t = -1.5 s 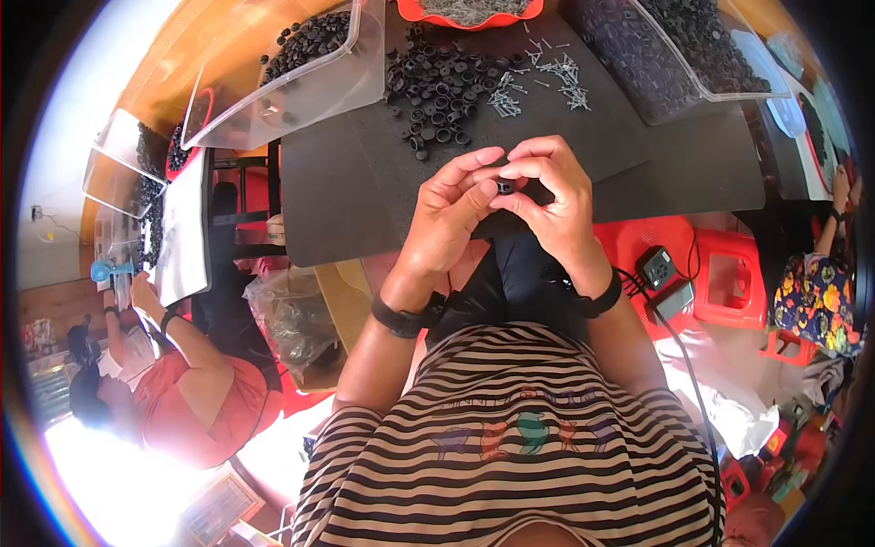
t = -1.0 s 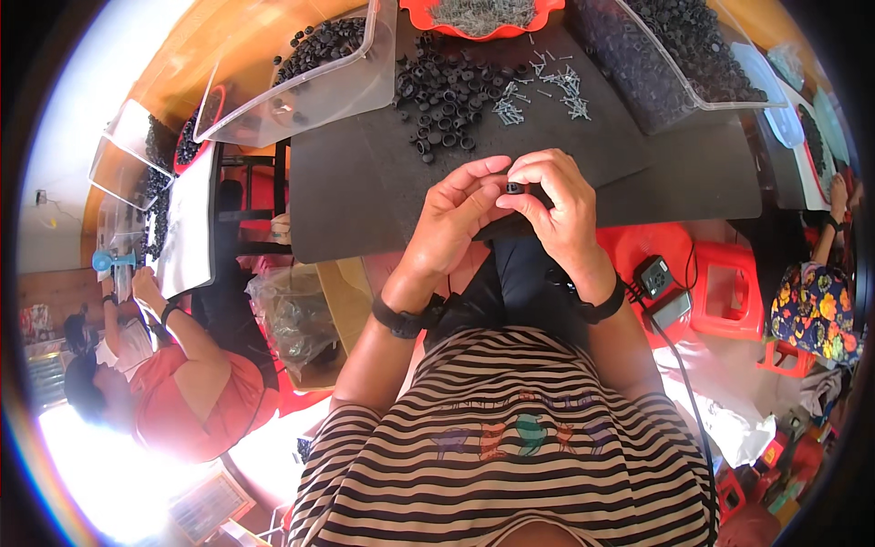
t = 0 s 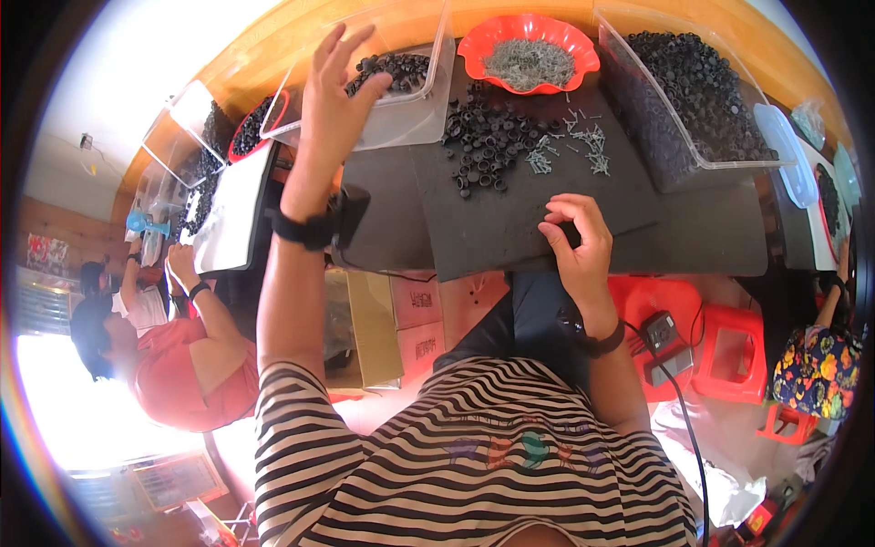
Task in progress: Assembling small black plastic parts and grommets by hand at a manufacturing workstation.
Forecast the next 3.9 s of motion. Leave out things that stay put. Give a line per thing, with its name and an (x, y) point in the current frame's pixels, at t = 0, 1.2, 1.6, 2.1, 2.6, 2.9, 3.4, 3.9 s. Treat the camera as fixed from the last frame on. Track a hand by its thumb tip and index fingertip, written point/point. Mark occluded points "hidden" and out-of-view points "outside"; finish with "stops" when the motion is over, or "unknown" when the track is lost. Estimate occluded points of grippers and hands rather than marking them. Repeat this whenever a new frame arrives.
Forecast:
small bunch of metal pins: (539, 161) (539, 161) (550, 154) (534, 177) (527, 180) stops
left hand: (375, 64)/(371, 34) (561, 211)/(563, 208) (539, 180)/(547, 171) (516, 183)/(528, 179) (532, 167)/(537, 162) (531, 156)/(537, 151) (533, 207)/(539, 200) (529, 204)/(534, 195)
right hand: (546, 225)/(554, 208) (562, 219)/(569, 204) (567, 214)/(573, 203) (573, 211)/(579, 201) (575, 208)/(580, 202) (575, 211)/(579, 200) (581, 213)/(581, 199) (575, 216)/(573, 203)

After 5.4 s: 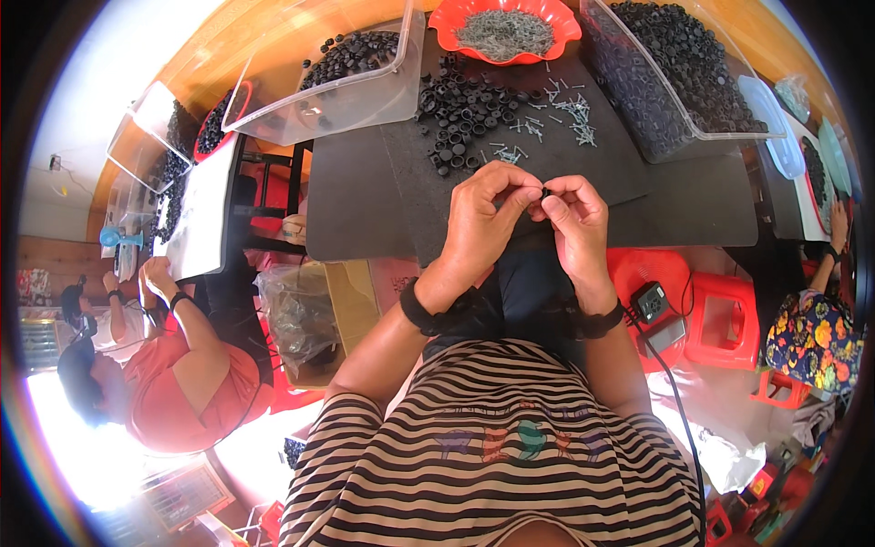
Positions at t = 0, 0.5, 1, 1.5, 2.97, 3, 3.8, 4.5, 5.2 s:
small black plastic insert: (545, 193) (549, 191) (553, 188) (550, 187) (529, 186) (529, 186) (528, 192) (530, 196) (530, 201)
round black plastic cap: hidden hidden (440, 160) (443, 158) (518, 181) (518, 181) (522, 189) (526, 195) (527, 199)
left hand: (534, 190)/(534, 188) (512, 179)/(513, 166) (443, 167)/(438, 155) (445, 166)/(442, 155) (503, 184)/(509, 166) (504, 184)/(509, 166) (508, 192)/(516, 180) (514, 196)/(521, 186) (514, 196)/(526, 189)
right hand: (547, 199)/(546, 188) (554, 193)/(555, 185) (561, 189)/(563, 178) (553, 195)/(556, 179) (527, 193)/(538, 183) (527, 192)/(538, 184) (524, 198)/(535, 188) (521, 207)/(540, 197) (519, 216)/(536, 192)

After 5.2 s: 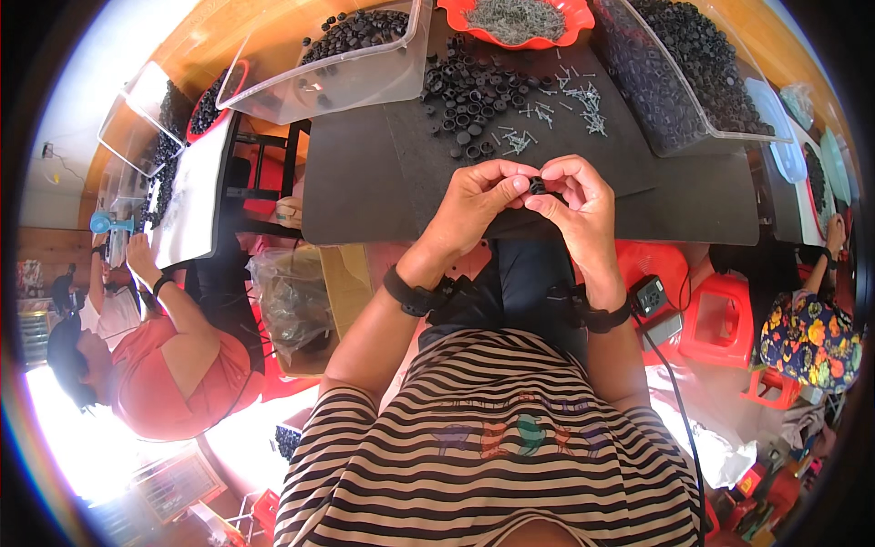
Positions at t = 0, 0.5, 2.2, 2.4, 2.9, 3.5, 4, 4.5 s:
left hand: (523, 180)/(535, 174) (521, 178)/(536, 175) (524, 193)/(533, 187) (525, 195)/(533, 190) (529, 201)/(536, 196) (529, 197)/(535, 189) (529, 199)/(538, 192) (528, 204)/(537, 198)
right hand: (527, 201)/(546, 177) (527, 200)/(545, 180) (532, 209)/(551, 183) (533, 211)/(550, 185) (532, 211)/(548, 191) (530, 210)/(548, 193) stops

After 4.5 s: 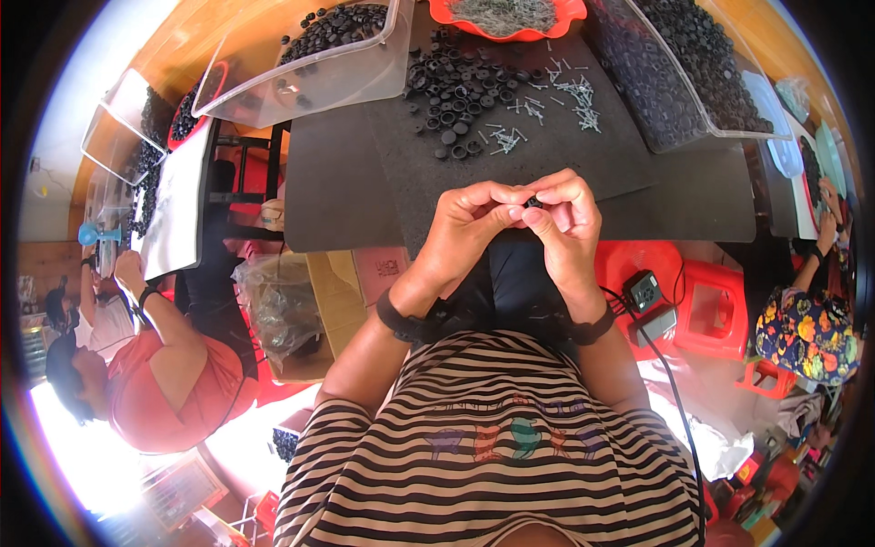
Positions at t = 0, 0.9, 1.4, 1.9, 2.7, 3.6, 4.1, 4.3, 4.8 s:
small black plastic insert: hidden hidden hidden hidden (567, 169) (560, 175) (549, 182) stops
thin metal pin: hidden hidden hidden hidden hidden (500, 142) (547, 175) stops
left hand: (519, 207)/(528, 199) (506, 202)/(520, 193) (352, 23)/outside (441, 162)/(442, 145) (482, 134)/(484, 127) (493, 145)/(500, 137) (540, 175)/(547, 166) (536, 172)/(540, 166) (535, 180)/(542, 171)
right hand: (523, 211)/(543, 201) (514, 223)/(532, 193) (531, 202)/(535, 180) (531, 200)/(535, 180) (562, 175)/(569, 161) (554, 184)/(565, 170) (547, 189)/(555, 174) stops

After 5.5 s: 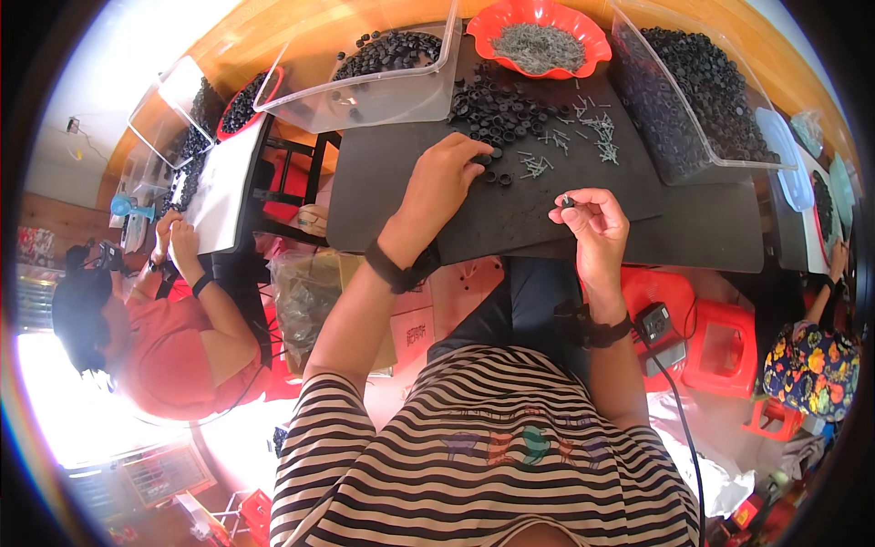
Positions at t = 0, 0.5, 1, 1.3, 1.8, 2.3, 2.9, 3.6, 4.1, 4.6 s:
small black plastic insert: (567, 202) (560, 202) (560, 205) (554, 205) (549, 207) stops
round black plastic cap: (483, 160) (523, 181) (542, 197) (543, 199) (544, 203) stops
left hand: (480, 165)/(485, 153) (509, 184)/(520, 168) (526, 199)/(539, 184) (529, 200)/(540, 186) (529, 205)/(541, 190) (532, 210)/(545, 196) stops
right hand: (565, 209)/(571, 199) (559, 211)/(564, 196) (559, 213)/(566, 198) (552, 215)/(560, 201) (545, 216)/(554, 205) (543, 220)/(558, 214) stops

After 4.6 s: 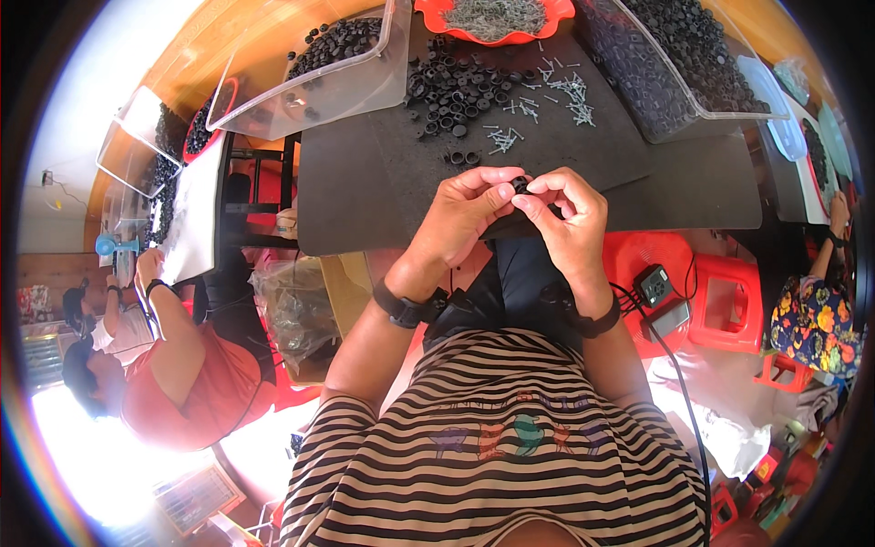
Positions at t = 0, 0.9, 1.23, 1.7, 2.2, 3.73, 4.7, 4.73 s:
small black plastic insert: (522, 186) (521, 191) (525, 196) (528, 199) (529, 204) hidden hidden hidden
round black plastic cap: (520, 185) (520, 191) (523, 194) (526, 199) (528, 203) hidden hidden hidden
left hand: (503, 186)/(516, 173) (503, 191)/(516, 179) (506, 193)/(520, 183) (514, 197)/(525, 189) (516, 204)/(528, 197) (340, 63)/(335, 39) (504, 147)/(507, 142) (494, 135)/(498, 124)
right hand: (517, 199)/(532, 191) (517, 202)/(535, 185) (522, 204)/(539, 188) (524, 206)/(541, 190) (527, 210)/(544, 197) (525, 197)/(532, 183) (534, 191)/(539, 177) (536, 187)/(540, 176)

